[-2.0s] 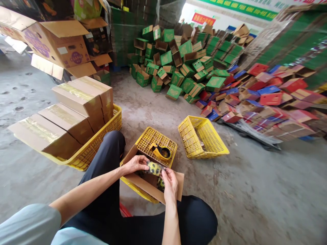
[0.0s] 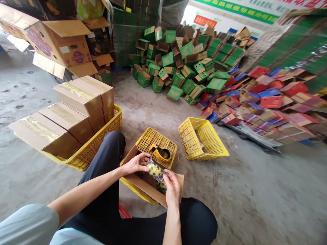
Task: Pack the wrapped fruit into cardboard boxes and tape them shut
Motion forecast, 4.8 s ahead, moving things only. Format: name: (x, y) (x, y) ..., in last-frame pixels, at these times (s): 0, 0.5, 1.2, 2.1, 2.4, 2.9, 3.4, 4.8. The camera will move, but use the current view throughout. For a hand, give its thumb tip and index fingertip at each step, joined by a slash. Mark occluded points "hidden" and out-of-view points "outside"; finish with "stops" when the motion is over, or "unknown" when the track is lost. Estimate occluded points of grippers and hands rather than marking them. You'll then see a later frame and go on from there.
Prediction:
wrapped yellow-green fruit: hidden hidden (142, 165) (148, 175) (147, 174) (151, 167) (152, 171) (153, 175)
left hand: (149, 171)/(151, 158) (147, 175)/(152, 162) (144, 163)/(146, 158) (150, 171)/(151, 167) (150, 167)/(150, 168) (147, 158)/(145, 159) (149, 163)/(152, 166) (142, 168)/(146, 164)
right hand: (164, 174)/(165, 170) (164, 175)/(163, 175) (156, 174)/(151, 173) (151, 171)/(150, 168) (151, 170)/(149, 167) (156, 172)/(155, 166) (160, 172)/(157, 170) (154, 179)/(154, 183)

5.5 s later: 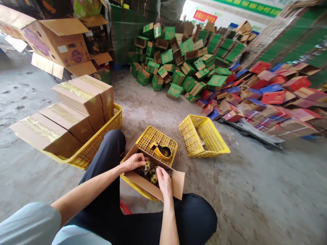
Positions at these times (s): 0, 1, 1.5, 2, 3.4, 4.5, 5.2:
wrapped yellow-green fruit: (147, 167) (151, 168) (151, 166) (154, 167) (155, 169) (161, 175) hidden
wrapped yellow-green fruit: hidden hidden hidden hidden hidden (145, 172) (153, 168)
left hand: (147, 164)/(143, 163) (149, 160)/(148, 165) (148, 157)/(150, 162) (149, 161)/(152, 165) (149, 160)/(149, 159) (145, 173)/(146, 168) (151, 170)/(153, 160)
right hand: (158, 168)/(156, 167) (162, 168)/(162, 165) (159, 170)/(157, 167) (161, 169)/(160, 172) (161, 168)/(158, 173) (168, 172)/(166, 175) (158, 173)/(159, 170)

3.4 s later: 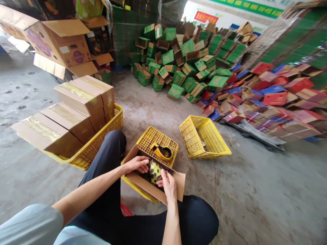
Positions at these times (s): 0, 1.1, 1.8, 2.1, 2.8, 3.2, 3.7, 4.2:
wrapped yellow-green fruit: (155, 170) (162, 176) hidden hidden hidden hidden hidden hidden
wrapped yellow-green fruit: hidden (145, 173) (154, 169) (152, 170) (154, 174) hidden hidden hidden
left hand: (150, 161)/(150, 160) (146, 174)/(147, 168) (152, 171)/(154, 160) (149, 172)/(152, 163) (146, 169)/(146, 167) (148, 157)/(146, 159) (149, 158)/(150, 157) (150, 166)/(149, 164)
right hand: (162, 169)/(159, 175) (169, 173)/(166, 176) (159, 174)/(160, 171) (158, 174)/(159, 174) (155, 170)/(157, 175) (155, 170)/(154, 172) (147, 175)/(150, 166) (152, 175)/(156, 164)

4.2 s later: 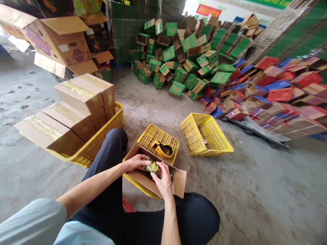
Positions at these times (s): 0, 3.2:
left hand: (151, 163)/(150, 161) (141, 166)/(146, 165)
right hand: (153, 172)/(157, 162) (146, 171)/(144, 171)

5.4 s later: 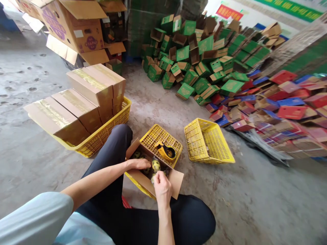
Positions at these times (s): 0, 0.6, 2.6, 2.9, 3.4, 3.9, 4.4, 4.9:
wrapped yellow-green fruit: (156, 167) (151, 168) (152, 157) (156, 163) (166, 168) (161, 167) hidden hidden
wrapped yellow-green fruit: hidden hidden hidden (151, 152) (147, 151) (149, 153) (151, 159) (154, 166)
left hand: (151, 164)/(149, 169) (154, 161)/(153, 164) (154, 148)/(153, 150) (156, 153)/(155, 156) (153, 153)/(149, 151) (154, 156)/(152, 155) (153, 162)/(152, 156) (153, 167)/(154, 159)
right hand: (158, 173)/(154, 177) (164, 163)/(159, 165) unknown

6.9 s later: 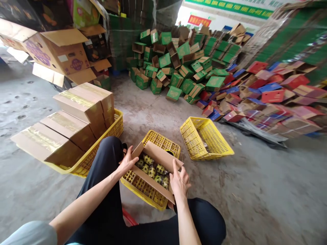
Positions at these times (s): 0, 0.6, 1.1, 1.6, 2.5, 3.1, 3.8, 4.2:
left hand: (138, 156)/(132, 145) (137, 167)/(138, 151) (136, 167)/(140, 154) (137, 167)/(141, 157) (140, 160)/(141, 159) (140, 163)/(146, 148) stops
right hand: (172, 174)/(174, 161) (173, 172)/(176, 158) (173, 171)/(175, 159) (173, 170)/(176, 157) (175, 169)/(175, 159) (180, 168)/(181, 160) (181, 170)/(178, 169) (174, 176)/(173, 169)

